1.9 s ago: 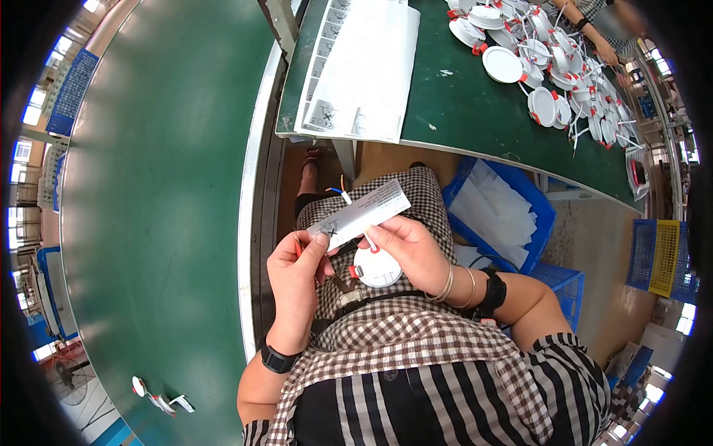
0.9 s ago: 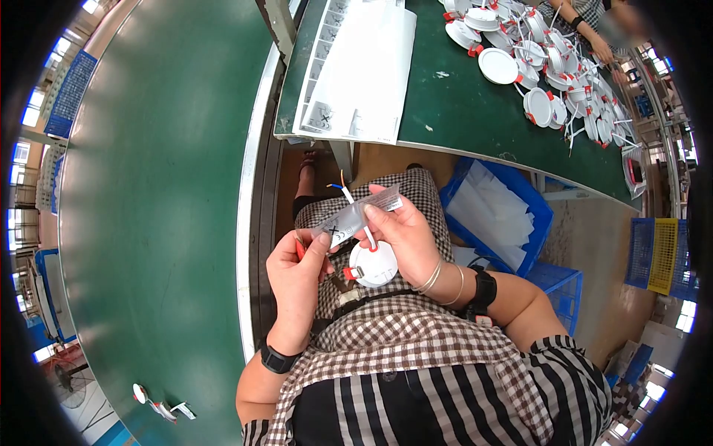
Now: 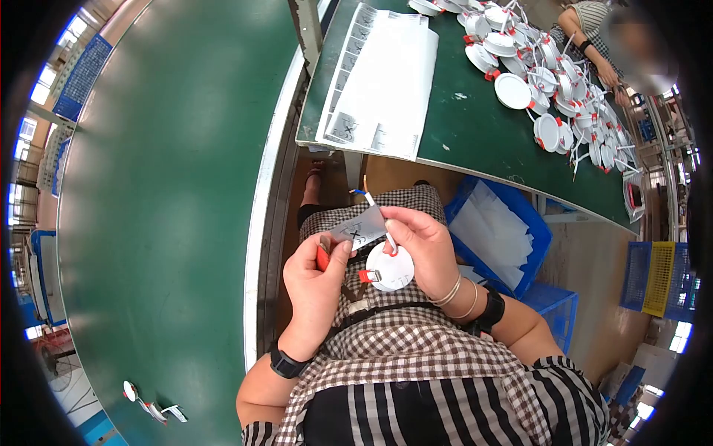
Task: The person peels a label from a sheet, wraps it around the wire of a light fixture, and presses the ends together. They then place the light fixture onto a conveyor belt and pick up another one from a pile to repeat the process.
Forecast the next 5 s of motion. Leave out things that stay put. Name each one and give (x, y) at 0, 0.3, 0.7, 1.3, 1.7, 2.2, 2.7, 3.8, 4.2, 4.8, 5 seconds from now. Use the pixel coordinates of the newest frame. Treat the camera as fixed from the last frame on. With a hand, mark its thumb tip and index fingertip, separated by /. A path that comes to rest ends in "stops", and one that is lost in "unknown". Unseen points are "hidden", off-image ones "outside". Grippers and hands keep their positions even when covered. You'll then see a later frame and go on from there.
white round downlight with red clips: (390, 268) (382, 267) (380, 265) (381, 262) (390, 256) (415, 233) (396, 282) stops
silver printed label: (360, 229) (357, 224) (357, 221) (359, 221) (362, 227) (370, 222) (409, 234) (391, 226) stops
red utility knife: (322, 256) (320, 254) (320, 249) (323, 250) (317, 250) (343, 264) (341, 266) (328, 253) stops
left hand: (347, 244)/(342, 240) (344, 244)/(317, 207) (342, 240)/(306, 200) (345, 240)/(308, 200) (344, 239)/(331, 220) (356, 252)/(352, 249) (372, 259)/(365, 257) (352, 240)/(350, 247) stops
right hand: (390, 226)/(380, 212) (377, 232)/(370, 216) (376, 227)/(368, 218) (376, 228)/(369, 218) (387, 236)/(387, 201) (393, 228)/(395, 189) (392, 245)/(385, 231) (399, 247)/(385, 233) (400, 241)/(385, 237) (399, 235)/(384, 237) (399, 235)/(384, 236)

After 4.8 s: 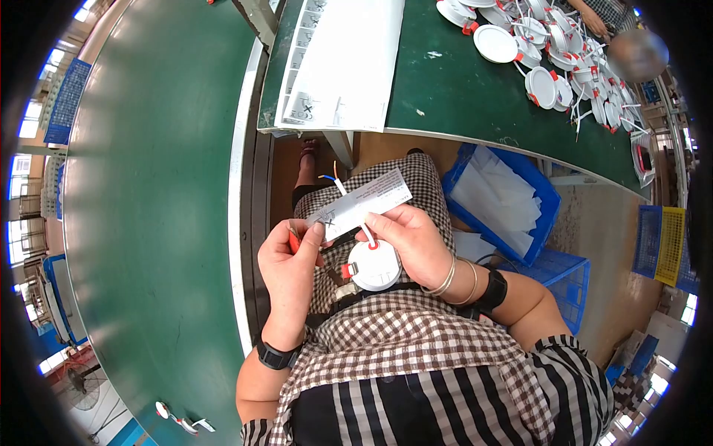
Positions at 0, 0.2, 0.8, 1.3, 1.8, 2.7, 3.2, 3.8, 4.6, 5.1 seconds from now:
white round downlight with red clips: (374, 265) (374, 265) (375, 266) (375, 266) (375, 266) (371, 258) (361, 253) (362, 253) (360, 254) (359, 258)
silver printed label: (359, 206) (360, 206) (355, 202) (361, 207) (362, 206) (340, 218) (337, 207) stops
left hand: (318, 226)/(318, 232) (318, 225)/(317, 232) (306, 225)/(306, 233) (320, 228)/(318, 235) (318, 227)/(317, 234) (323, 229)/(307, 205) (321, 224)/(281, 184) stops
right hand: (369, 217)/(356, 219) (369, 217)/(355, 218) (363, 228)/(356, 215) (366, 231)/(354, 218) (375, 219)/(360, 225) (370, 207)/(365, 187) (356, 214)/(349, 206) (356, 215)/(350, 211) (356, 212)/(352, 209) (358, 209)/(352, 207)

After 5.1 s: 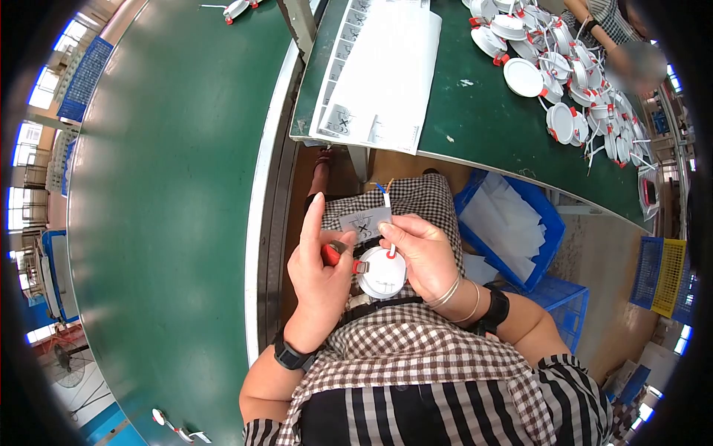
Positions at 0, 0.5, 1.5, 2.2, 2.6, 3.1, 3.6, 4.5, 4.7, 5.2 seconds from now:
white round downlight with red clips: (382, 273) (387, 269) (391, 271) (384, 284) (384, 286) (392, 283) (386, 280) (385, 283) (393, 271) (403, 258)
silver printed label: (365, 224) (378, 212) (386, 210) (359, 223) (362, 226) (377, 219) (372, 217) (364, 223) (380, 211) (397, 197)
red utility knife: (332, 253) (330, 243) (318, 265) (324, 237) (327, 247) (332, 258) (338, 259) (330, 241) (339, 246) (363, 259)
left hand: (349, 235)/(316, 195) (344, 229)/(320, 196) (324, 233)/(331, 233) (351, 228)/(351, 226) (336, 228)/(340, 232) (321, 219)/(346, 228) (326, 219)/(348, 230) (344, 227)/(348, 233) (332, 233)/(342, 232) (390, 260)/(389, 240)
right hand: (386, 226)/(380, 224) (398, 217)/(392, 214) (408, 214)/(401, 213) (386, 225)/(381, 223) (386, 229)/(379, 225) (398, 223)/(392, 223) (388, 221)/(387, 221) (384, 223)/(382, 222) (400, 213)/(398, 212) (422, 202)/(419, 199)

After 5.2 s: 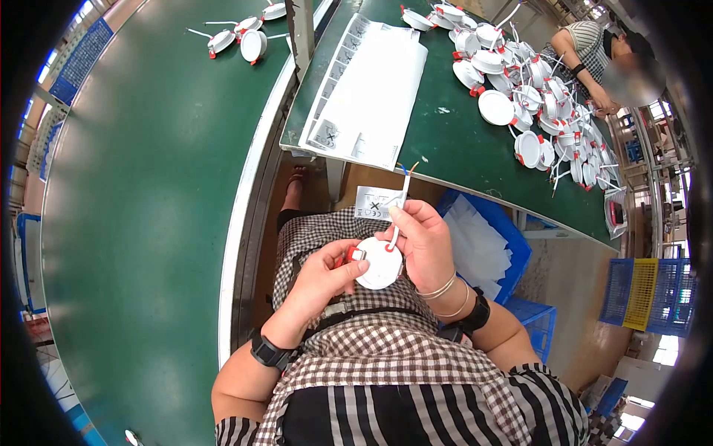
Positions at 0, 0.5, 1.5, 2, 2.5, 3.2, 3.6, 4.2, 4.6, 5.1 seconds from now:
white round downlight with red clips: (378, 263) (381, 282) (376, 282) (132, 258) (136, 293) stops
silver printed label: (378, 203) (380, 213) (421, 226) (91, 242) (105, 270) stops
red utility knife: (340, 263) (338, 294) (191, 301) (145, 299) (123, 310) (299, 137) (311, 124) (309, 147) (307, 167) (304, 200)
silver printed label: (342, 140) (342, 140) (342, 140) (342, 140) (342, 140) (342, 140) (342, 140) (346, 148) (394, 178) (353, 199)
left hand: (367, 263)/(365, 247) (359, 264)/(363, 269) (365, 269)/(369, 266) (122, 269)/(130, 273) (122, 293)/(115, 294) (292, 144)/(289, 139) (308, 130)/(303, 125) (318, 138)/(307, 139) (373, 224)/(367, 218) (317, 207)/(295, 199)
right hand: (398, 210)/(395, 208) (396, 204)/(391, 206) (455, 221)/(442, 217) (402, 225)/(390, 222) (389, 225)/(378, 223) (366, 156)/(354, 122) (359, 148)/(345, 120) (350, 144)/(337, 121) (346, 104)/(333, 105) (373, 206)/(367, 181)

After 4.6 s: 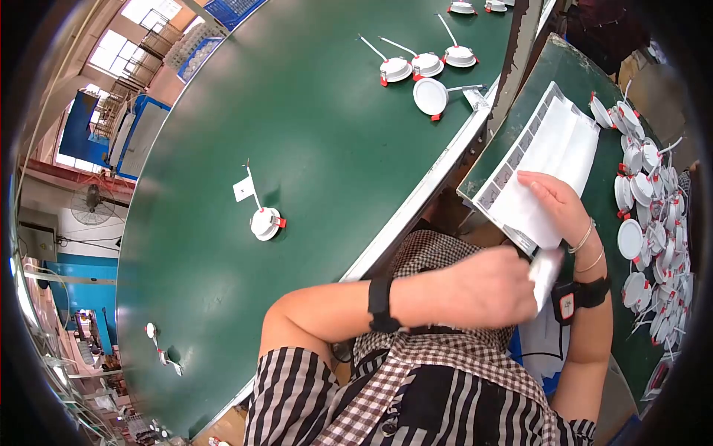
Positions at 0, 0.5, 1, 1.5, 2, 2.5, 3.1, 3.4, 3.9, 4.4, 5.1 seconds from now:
red utility knife: (493, 234) (485, 263) (417, 228) (432, 281) (309, 255) (278, 228) (347, 231) (431, 275) (430, 273) (426, 268) (430, 263)
silver printed label: (543, 277) (511, 278) (493, 273) (485, 270) (383, 239) (335, 209) (419, 235) (480, 283) (482, 281) (477, 276) (481, 273)
white round downlight with red clips: (396, 70) (396, 70) (396, 70) (396, 70) (396, 70) (386, 87) (434, 276) (465, 321) (465, 323) (465, 320) (469, 316)
left hand: (514, 302)/(514, 297) (488, 271)/(482, 261) (448, 245)/(443, 215) (434, 277)/(443, 272) (328, 244)/(323, 245) (297, 218)/(289, 216) (369, 233)/(366, 232) (448, 278)/(444, 278) (449, 276)/(444, 277) (446, 272)/(441, 271) (450, 266)/(445, 267)
right hand: (535, 188)/(523, 180) (522, 291)/(528, 272) (511, 276)/(515, 278) (511, 279)/(514, 263) (418, 111)/(418, 119) (369, 65)/(374, 66) (431, 244)/(427, 235) (474, 294)/(471, 285) (478, 297)/(467, 291) (482, 286)/(468, 284) (489, 281)/(474, 279)

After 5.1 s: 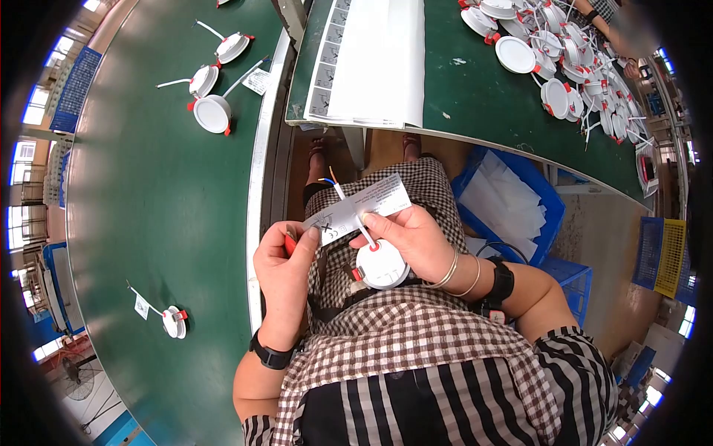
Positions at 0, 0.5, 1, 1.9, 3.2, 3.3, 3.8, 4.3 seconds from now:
red utility knife: (290, 243) (288, 237) (291, 233) (300, 217) (304, 201) (305, 199) (308, 193) (311, 188)
silver printed label: (358, 211) (357, 206) (357, 199) (340, 193) (345, 180) (346, 179) (348, 171) (351, 168)
white round downlight with red clips: (382, 264) (383, 260) (381, 256) (375, 247) (372, 229) (373, 228) (373, 223) (375, 222)
left hand: (314, 230)/(310, 235) (314, 225)/(310, 229) (315, 221)/(311, 225) (326, 206)/(320, 203) (327, 193)/(286, 155) (328, 191)/(287, 154) (330, 186)/(289, 148) (330, 183)/(292, 145)
right hand: (369, 213)/(355, 223) (370, 210)/(354, 215) (369, 207)/(353, 212) (371, 196)/(362, 185) (361, 181)/(357, 177) (362, 180)/(357, 176) (363, 171)/(360, 168) (367, 167)/(363, 165)

